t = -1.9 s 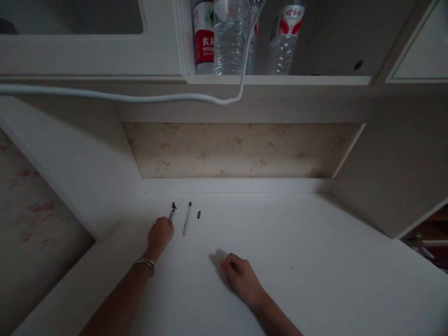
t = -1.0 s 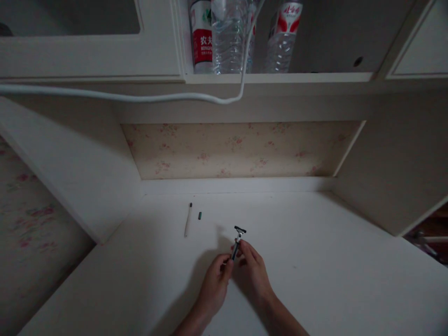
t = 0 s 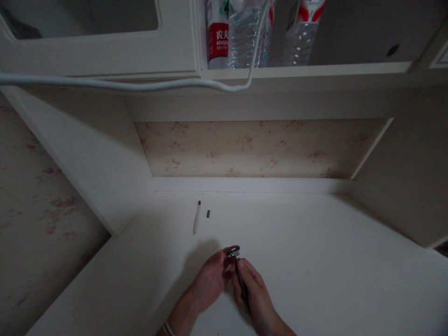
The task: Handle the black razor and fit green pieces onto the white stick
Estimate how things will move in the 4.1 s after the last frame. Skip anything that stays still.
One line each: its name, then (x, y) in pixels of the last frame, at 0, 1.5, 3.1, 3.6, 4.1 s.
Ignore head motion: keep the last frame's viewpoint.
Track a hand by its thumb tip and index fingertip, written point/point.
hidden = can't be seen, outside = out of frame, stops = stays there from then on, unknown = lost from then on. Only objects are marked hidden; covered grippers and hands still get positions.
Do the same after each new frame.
black razor handle: (242, 283) (252, 259) (250, 213) (248, 216) (248, 216)
green razor cartridge: (233, 251) (223, 249) (226, 249) (225, 248) (228, 250)
left hand: (224, 253)/(236, 248) (219, 247)/(224, 241) (227, 257)/(224, 242) (229, 255)/(225, 242) (233, 258)/(227, 245)
right hand: (239, 262)/(238, 276) (251, 250)/(244, 251) (248, 212)/(251, 215) (235, 241)/(231, 247) (232, 250)/(229, 260)

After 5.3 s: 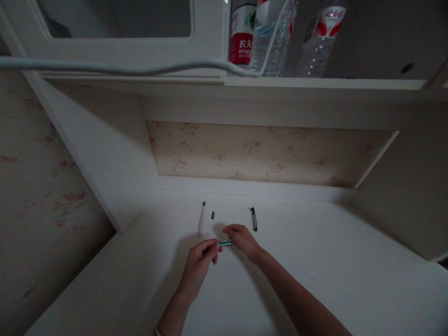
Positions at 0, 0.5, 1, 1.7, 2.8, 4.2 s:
white toothbrush: (202, 218) (202, 215) (209, 227) (225, 256) (228, 256) (232, 253)
green razor cartridge: (225, 244) (221, 239) (218, 237) (219, 235) (218, 236) (219, 241)
left hand: (219, 244)/(222, 243) (213, 240)/(217, 237) (212, 239)/(215, 236) (213, 240)/(216, 237) (214, 242)/(216, 240) (215, 243)/(218, 242)
right hand: (225, 229)/(221, 235) (199, 232)/(200, 227) unknown

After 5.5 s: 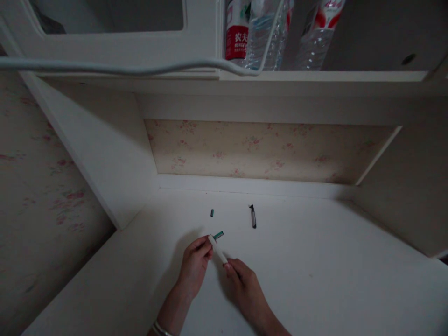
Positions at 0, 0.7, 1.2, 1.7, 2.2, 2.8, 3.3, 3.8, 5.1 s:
white toothbrush: (222, 258) (222, 257) (229, 251) (229, 251) (221, 257) (230, 250) (225, 254) (245, 240) (293, 219)
right hand: (229, 263)/(222, 270) (229, 263)/(223, 272) (232, 260)/(227, 269) (233, 259)/(227, 267) (229, 262)/(223, 270) (233, 257)/(226, 263) (231, 259)/(224, 267) (251, 249)/(244, 245) (297, 223)/(299, 229)

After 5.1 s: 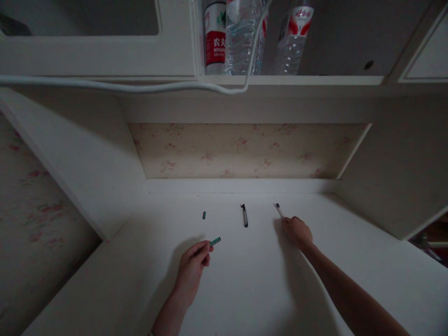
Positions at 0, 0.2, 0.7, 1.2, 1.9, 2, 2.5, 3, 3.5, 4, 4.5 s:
black razor handle: (245, 216) (245, 216) (245, 216) (245, 216) (245, 216) (245, 216) (245, 216) (245, 216) (243, 210) (246, 237) (249, 254)
green razor cartridge: (215, 242) (216, 242) (222, 248) (242, 230) (293, 217) stops
left hand: (210, 246)/(211, 243) (211, 246)/(212, 244) (216, 249)/(218, 247) (216, 248)/(219, 250) (219, 250)/(220, 255) (219, 250)/(220, 256) (220, 251)/(221, 258) (222, 252)/(223, 260) (223, 253)/(224, 263) (208, 236)/(210, 233) (203, 218)/(206, 210)
right hand: (286, 219)/(288, 224) (281, 217)/(282, 219) (228, 253)/(222, 244) (250, 233)/(246, 233) (294, 220)/(295, 222) (294, 220)/(295, 222) (294, 215)/(295, 219) (251, 212)/(252, 212) (241, 213)/(244, 212) (243, 227)/(239, 234) (245, 237)/(240, 243)

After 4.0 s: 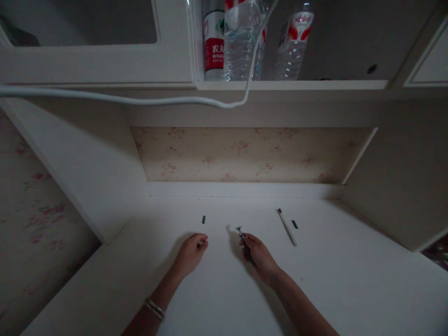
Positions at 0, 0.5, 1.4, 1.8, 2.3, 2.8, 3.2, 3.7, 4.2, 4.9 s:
black razor handle: (245, 245) (248, 262) (234, 271) (229, 279) (229, 281) (228, 284) (231, 286) (234, 293) (228, 269) (225, 272)
green razor cartridge: (204, 219) (204, 219) (211, 238) (218, 253) (220, 254) (218, 256) (220, 259) (219, 262) (217, 255) (218, 253)
left hand: (207, 242)/(209, 239) (202, 223)/(206, 214) (206, 242)/(210, 233) (212, 258)/(217, 246) (215, 262)/(219, 251) (214, 266)/(216, 253) (215, 269)/(218, 257) (215, 269)/(220, 258) (212, 261)/(218, 250) (214, 256)/(216, 252)
right hand: (243, 234)/(238, 241) (244, 244)/(239, 251) (235, 251)/(227, 259) (228, 260)/(223, 275) (227, 263)/(221, 279) (226, 266)/(221, 283) (227, 265)/(225, 287) (229, 266)/(222, 286) (224, 268)/(220, 264) (221, 272)/(215, 261)

